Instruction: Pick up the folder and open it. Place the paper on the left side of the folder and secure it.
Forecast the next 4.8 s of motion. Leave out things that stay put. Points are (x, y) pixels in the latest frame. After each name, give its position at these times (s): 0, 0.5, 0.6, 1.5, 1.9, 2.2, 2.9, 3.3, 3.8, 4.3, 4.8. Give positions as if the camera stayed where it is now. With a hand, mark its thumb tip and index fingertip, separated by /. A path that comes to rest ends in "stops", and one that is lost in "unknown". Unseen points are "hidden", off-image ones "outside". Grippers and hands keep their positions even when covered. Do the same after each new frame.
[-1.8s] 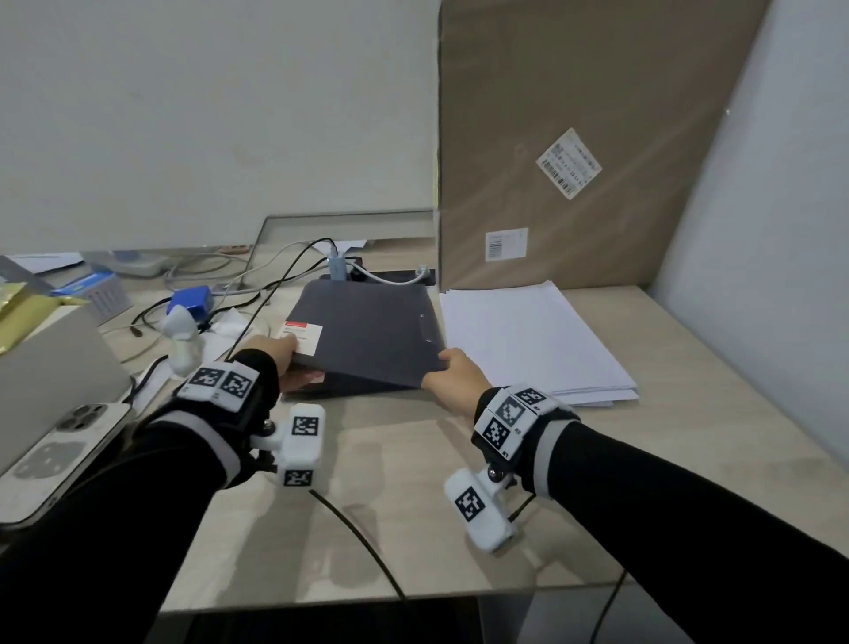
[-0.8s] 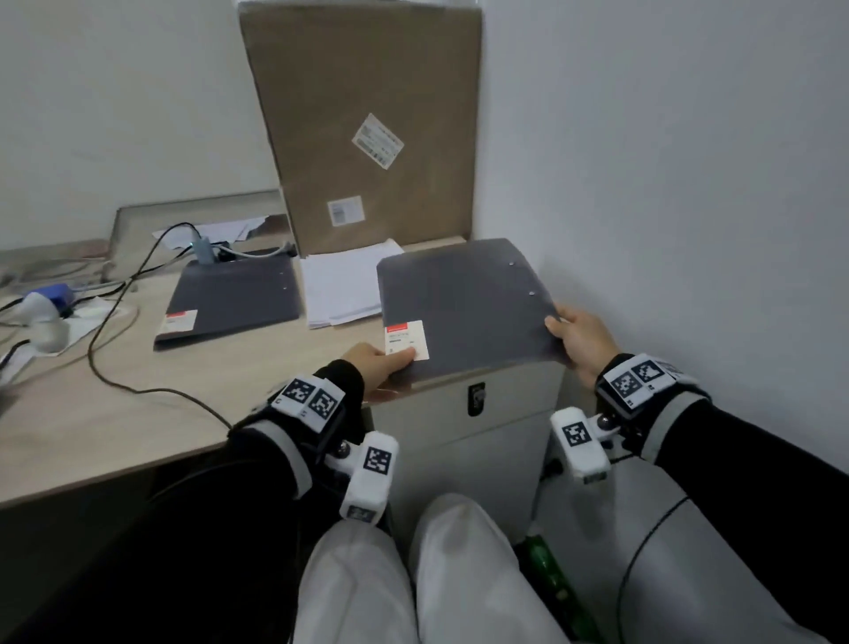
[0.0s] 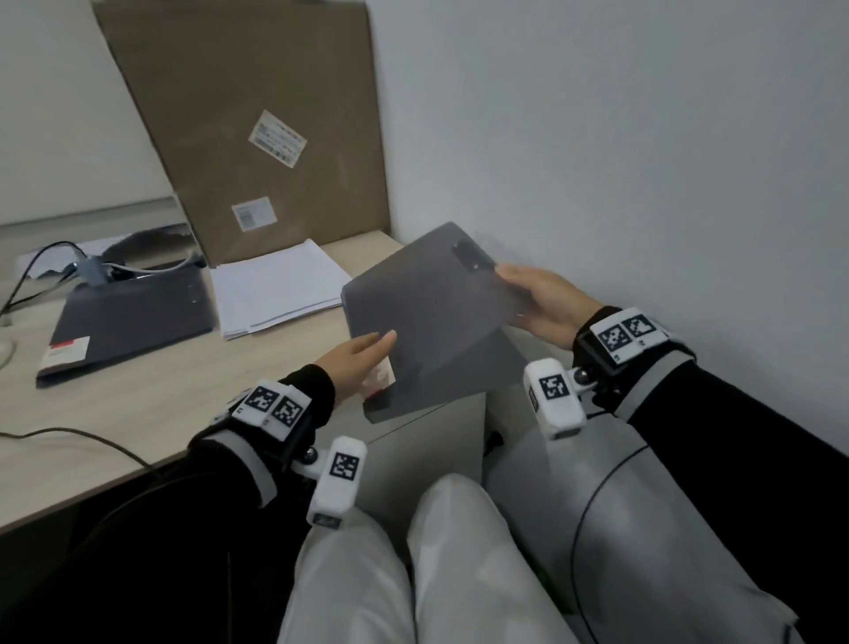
grey clip folder: (431, 319) (315, 336) (311, 357) (367, 382) (378, 384) (380, 388) (385, 393) (384, 402) (380, 423) (389, 435) (389, 426)
left hand: (396, 327)/(385, 336) (224, 241)/(257, 266) (194, 300)/(218, 297) (199, 440)/(190, 403) (231, 439)/(212, 387) (223, 452)/(212, 392) (203, 372)/(207, 392) (213, 357)/(213, 358) (354, 349)/(347, 341) (350, 356)/(343, 330) (351, 357)/(344, 331)
right hand: (494, 268)/(477, 274) (270, 245)/(247, 284) (254, 283)/(246, 316) (347, 395)/(356, 341) (337, 381)/(347, 340) (299, 397)/(305, 350) (298, 404)/(303, 357) (340, 362)/(345, 318) (360, 366)/(371, 334) (355, 338)/(360, 305) (365, 308)/(370, 296)

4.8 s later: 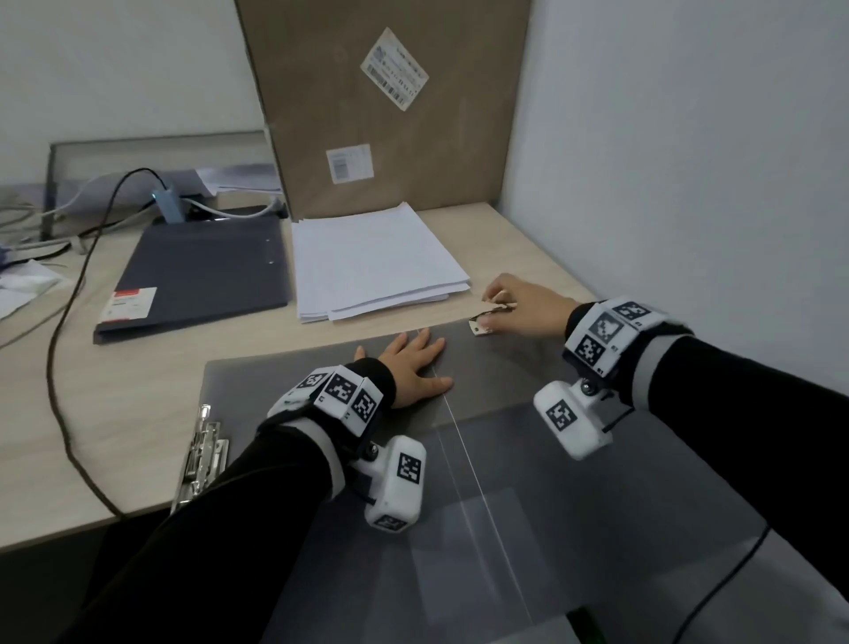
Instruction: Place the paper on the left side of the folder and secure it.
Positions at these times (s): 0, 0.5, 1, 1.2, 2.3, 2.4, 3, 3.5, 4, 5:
grey clip folder: (471, 458) (461, 448) (453, 440) (453, 440) (453, 440) (453, 440) (453, 440) (453, 440) (453, 440) (451, 488)
sheaf of white paper: (374, 260) (374, 260) (374, 260) (374, 260) (375, 244) (376, 245) (361, 208) (368, 225) (347, 232) (420, 389)
left hand: (452, 382)/(444, 339) (444, 373)/(437, 332) (419, 336)/(421, 318) (354, 299)/(358, 282) unknown
right hand: (480, 319)/(485, 300) (546, 311)/(560, 298) (479, 358)/(493, 345) (460, 300)/(465, 286) (431, 297)/(445, 293) (431, 297)/(445, 293) (421, 269)/(433, 243) (422, 229)/(409, 206) (398, 284)/(399, 265) (493, 395)/(501, 396)

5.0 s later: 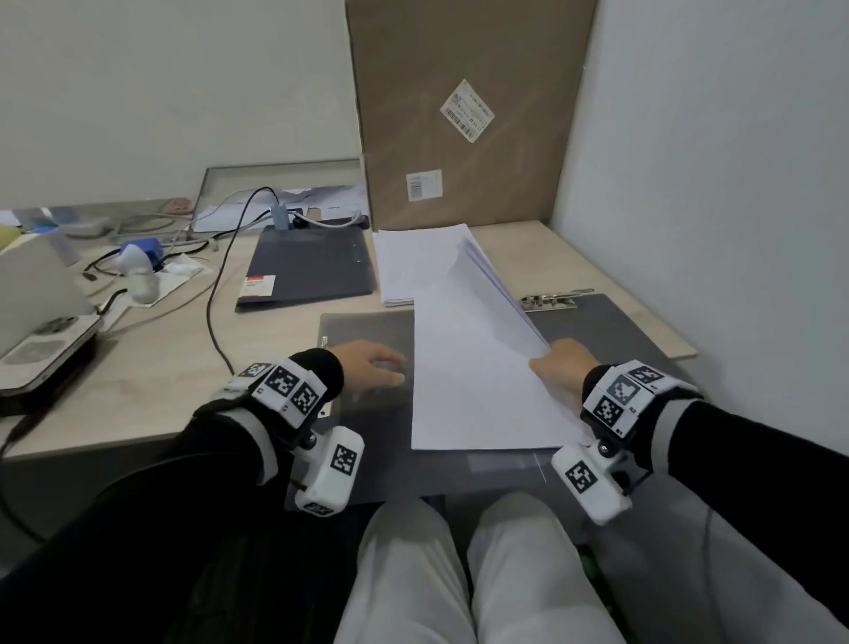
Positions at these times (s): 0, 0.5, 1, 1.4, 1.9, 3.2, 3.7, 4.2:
grey clip folder: (497, 459) (507, 436) (551, 320) (538, 333) (546, 334) (537, 339) (538, 335) (533, 331)
sheaf of white paper: (480, 359) (502, 344) (456, 354) (443, 369) (431, 366) (420, 372) (422, 372) (435, 380)
left hand: (401, 373)/(403, 357) (437, 391)/(436, 356) (350, 353)/(342, 335) (347, 370)/(350, 364) (351, 371)/(339, 354) (374, 383)/(339, 350) (373, 389)/(341, 352) (370, 387)/(369, 347)
right hand: (541, 363)/(546, 368) (554, 343)/(558, 355) (516, 356)/(524, 361) (503, 371)/(510, 381) (488, 367)/(503, 370) (483, 374)/(491, 383) (476, 370)/(485, 369) (496, 370)/(515, 360)

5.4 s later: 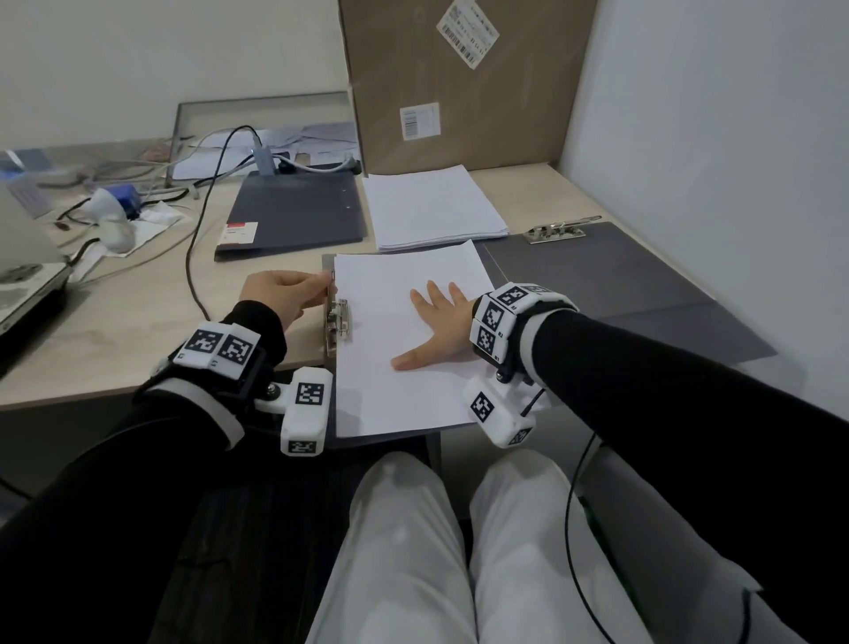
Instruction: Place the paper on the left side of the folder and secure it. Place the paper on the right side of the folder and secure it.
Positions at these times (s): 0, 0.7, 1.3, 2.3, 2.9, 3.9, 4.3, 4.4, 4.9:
grey clip folder: (544, 281) (534, 280) (546, 328) stops
sheaf of white paper: (411, 339) (429, 353) stops
sheaf of white paper: (431, 206) (431, 206) (431, 206) (433, 188) (431, 186) (423, 115) (446, 166) stops
left hand: (330, 273)/(336, 285) (344, 346)/(332, 303) (336, 350)/(335, 307) (376, 216)/(368, 218) (389, 192)/(380, 202) (367, 144)/(366, 140) (393, 195)/(395, 190) (399, 195)/(401, 190) (399, 211)/(400, 199)
right hand: (395, 366)/(415, 291) (395, 365)/(416, 291) (394, 363)/(417, 291) (487, 206)/(496, 206) (470, 212)/(490, 217) (491, 159)/(480, 152) (495, 202)/(484, 196) (494, 200)/(483, 194) (489, 233)/(484, 213)

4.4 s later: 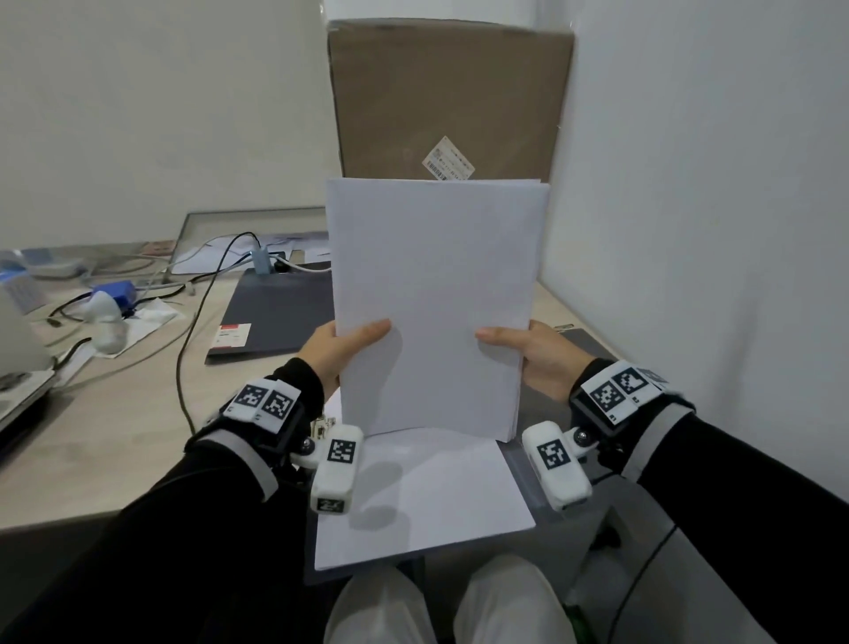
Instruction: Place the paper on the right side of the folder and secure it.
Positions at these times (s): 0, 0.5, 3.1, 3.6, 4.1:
sheaf of white paper: (434, 308) (429, 308) (533, 453) (547, 443) (548, 443)
right hand: (473, 333)/(463, 320) (469, 357)/(464, 336) (602, 445)/(605, 443) (615, 432)/(619, 432) (610, 429)/(616, 428)

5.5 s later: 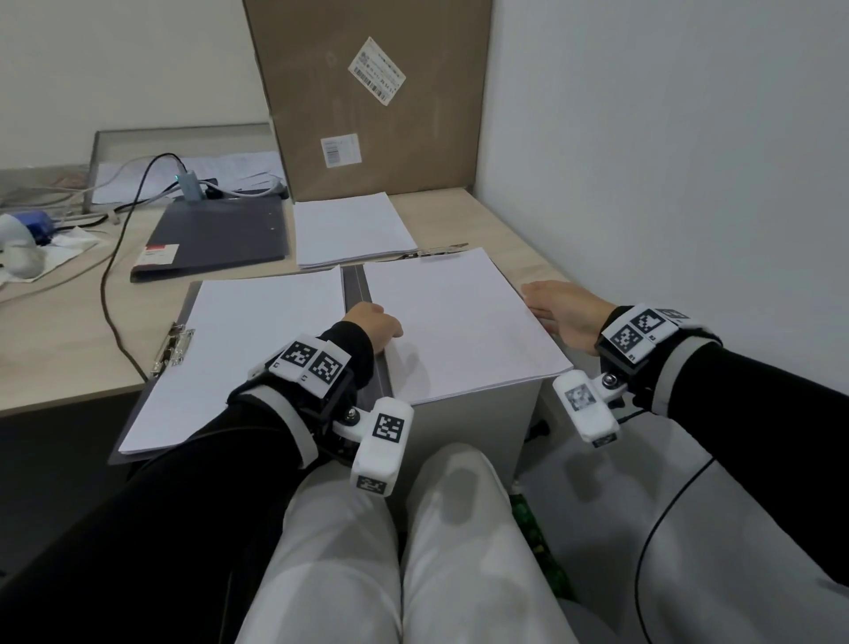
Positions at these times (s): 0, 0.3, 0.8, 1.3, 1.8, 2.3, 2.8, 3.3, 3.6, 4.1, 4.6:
grey clip folder: (356, 295) (356, 295) (356, 295) (356, 295) (356, 295) (356, 295) (356, 295) (356, 295) (356, 295) (356, 295) (372, 343)
sheaf of white paper: (239, 345) (239, 345) (239, 345) (239, 345) (239, 345) (239, 345) (239, 345) (239, 345) (239, 345) (239, 345) (273, 344)
sheaf of white paper: (454, 321) (454, 321) (456, 319) (464, 322) (459, 343) (452, 366) (449, 351) stops
left hand: (394, 334)/(389, 319) (397, 333)/(379, 315) (407, 330)/(391, 325) (410, 283)/(399, 268) (430, 240)/(433, 230) (458, 248)/(465, 239) (408, 225)/(416, 234) (395, 252)/(398, 257) (395, 270)/(403, 273) (381, 269)/(381, 239) (220, 331)/(202, 305)
right hand: (520, 292)/(519, 301) (533, 320)/(534, 309) (542, 385)/(536, 333) (509, 314)/(520, 286) (456, 265)/(480, 255) (436, 280)/(468, 258) (445, 278)/(472, 264) (449, 277)/(472, 263) (444, 284)/(474, 258) (442, 276)/(475, 262) (336, 313)/(347, 281)

